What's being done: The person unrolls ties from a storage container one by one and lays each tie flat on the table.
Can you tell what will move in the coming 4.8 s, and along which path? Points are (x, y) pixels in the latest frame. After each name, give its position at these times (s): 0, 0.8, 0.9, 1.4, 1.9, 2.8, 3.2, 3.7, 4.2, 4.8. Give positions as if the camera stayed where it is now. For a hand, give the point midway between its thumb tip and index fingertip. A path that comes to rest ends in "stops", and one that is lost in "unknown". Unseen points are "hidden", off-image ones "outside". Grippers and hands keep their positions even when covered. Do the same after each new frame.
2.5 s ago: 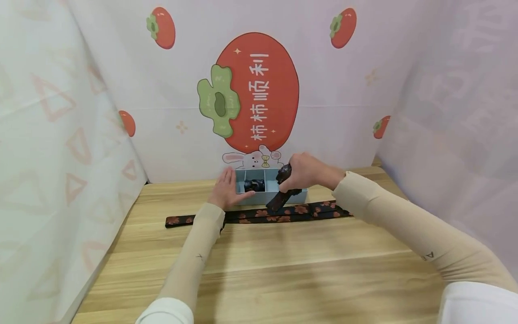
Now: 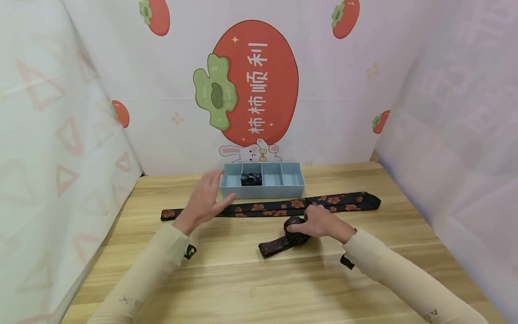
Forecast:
maroon tie with small blue flowers: (291, 236) (293, 235) (294, 235) (293, 235) (287, 239) (300, 236) (288, 237) (283, 239) stops
left hand: (232, 186) (268, 250) (266, 248) (264, 246) (264, 246) (263, 246) (255, 245) (243, 244) (242, 244) (237, 245)
right hand: (300, 230) (309, 233) (308, 234) (300, 224) (295, 229) (319, 222) (303, 225) (309, 226) (308, 223) (311, 228)

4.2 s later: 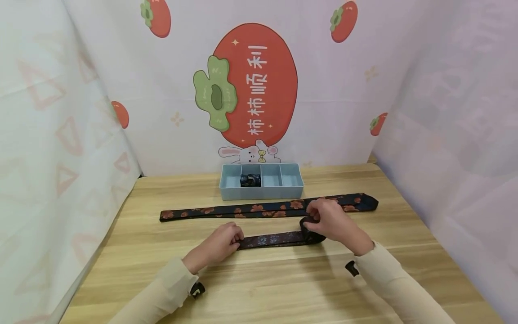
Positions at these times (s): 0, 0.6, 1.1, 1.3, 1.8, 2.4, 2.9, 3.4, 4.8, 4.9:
right hand: (307, 223) (310, 228) (320, 227) (313, 225) (306, 229) (318, 228) (312, 228) (322, 230) (323, 230) (327, 229)

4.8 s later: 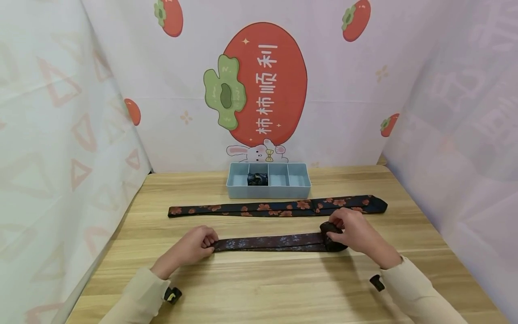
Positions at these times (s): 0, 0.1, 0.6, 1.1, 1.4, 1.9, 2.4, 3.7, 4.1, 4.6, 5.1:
left hand: (215, 248) (213, 248) (211, 248) (205, 248) (202, 248) (202, 247) (200, 248) (189, 249) (188, 249) (184, 248) (183, 248)
right hand: (330, 231) (334, 231) (329, 230) (333, 232) (342, 231) (329, 230) (337, 231) (349, 231) (343, 230) (347, 231) (357, 229)

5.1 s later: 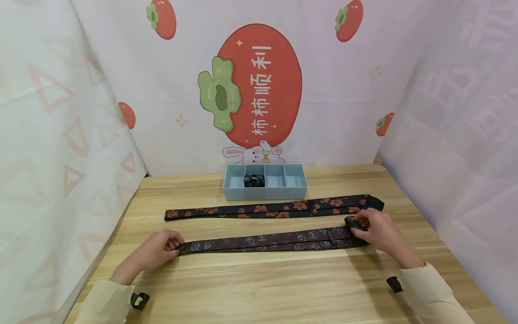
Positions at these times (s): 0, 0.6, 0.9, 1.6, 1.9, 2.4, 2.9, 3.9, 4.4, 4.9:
left hand: (180, 251) (171, 250) (168, 250) (168, 249) (168, 248) (168, 248) (170, 245) (183, 217) (222, 172) (242, 177)
right hand: (354, 229) (360, 230) (367, 231) (378, 221) (392, 225) (394, 227) (386, 230) (355, 195) (289, 171) (258, 177)

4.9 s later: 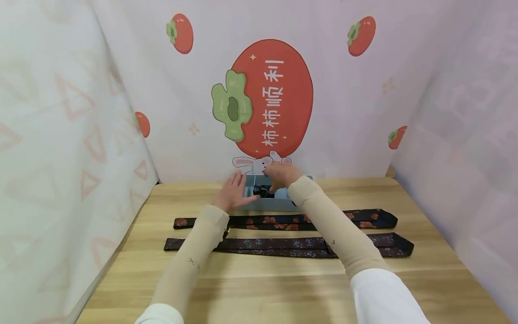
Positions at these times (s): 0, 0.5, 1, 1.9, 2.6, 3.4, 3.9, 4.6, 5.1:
navy tie with blue and yellow pattern: (263, 191) (263, 191) (260, 191) (261, 188) (267, 174) (287, 181) (285, 227) (267, 269) (256, 280)
right hand: (267, 186) (266, 193) (265, 193) (262, 189) (267, 164) (281, 161) (298, 223) (278, 258) (269, 273)

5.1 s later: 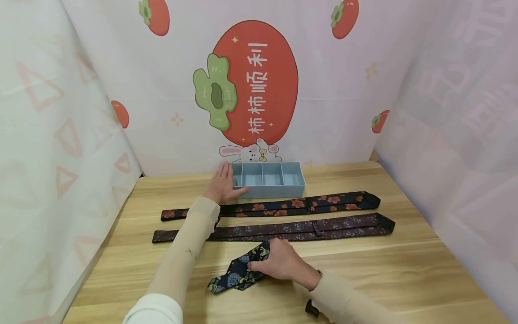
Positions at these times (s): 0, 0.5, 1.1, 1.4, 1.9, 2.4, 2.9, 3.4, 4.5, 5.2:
navy tie with blue and yellow pattern: (244, 268) (247, 270) (255, 266) (262, 266) (259, 271) (264, 266) (272, 264) (267, 267) (264, 266) (272, 265)
left hand: (239, 177) (237, 176) (246, 229) (254, 260) (255, 270) (255, 270) (255, 270) (254, 270) (245, 269) (244, 269)
right hand: (258, 261) (265, 262) (282, 261) (278, 251) (258, 265) (272, 262) (289, 259) (273, 262) (277, 266) (299, 261)

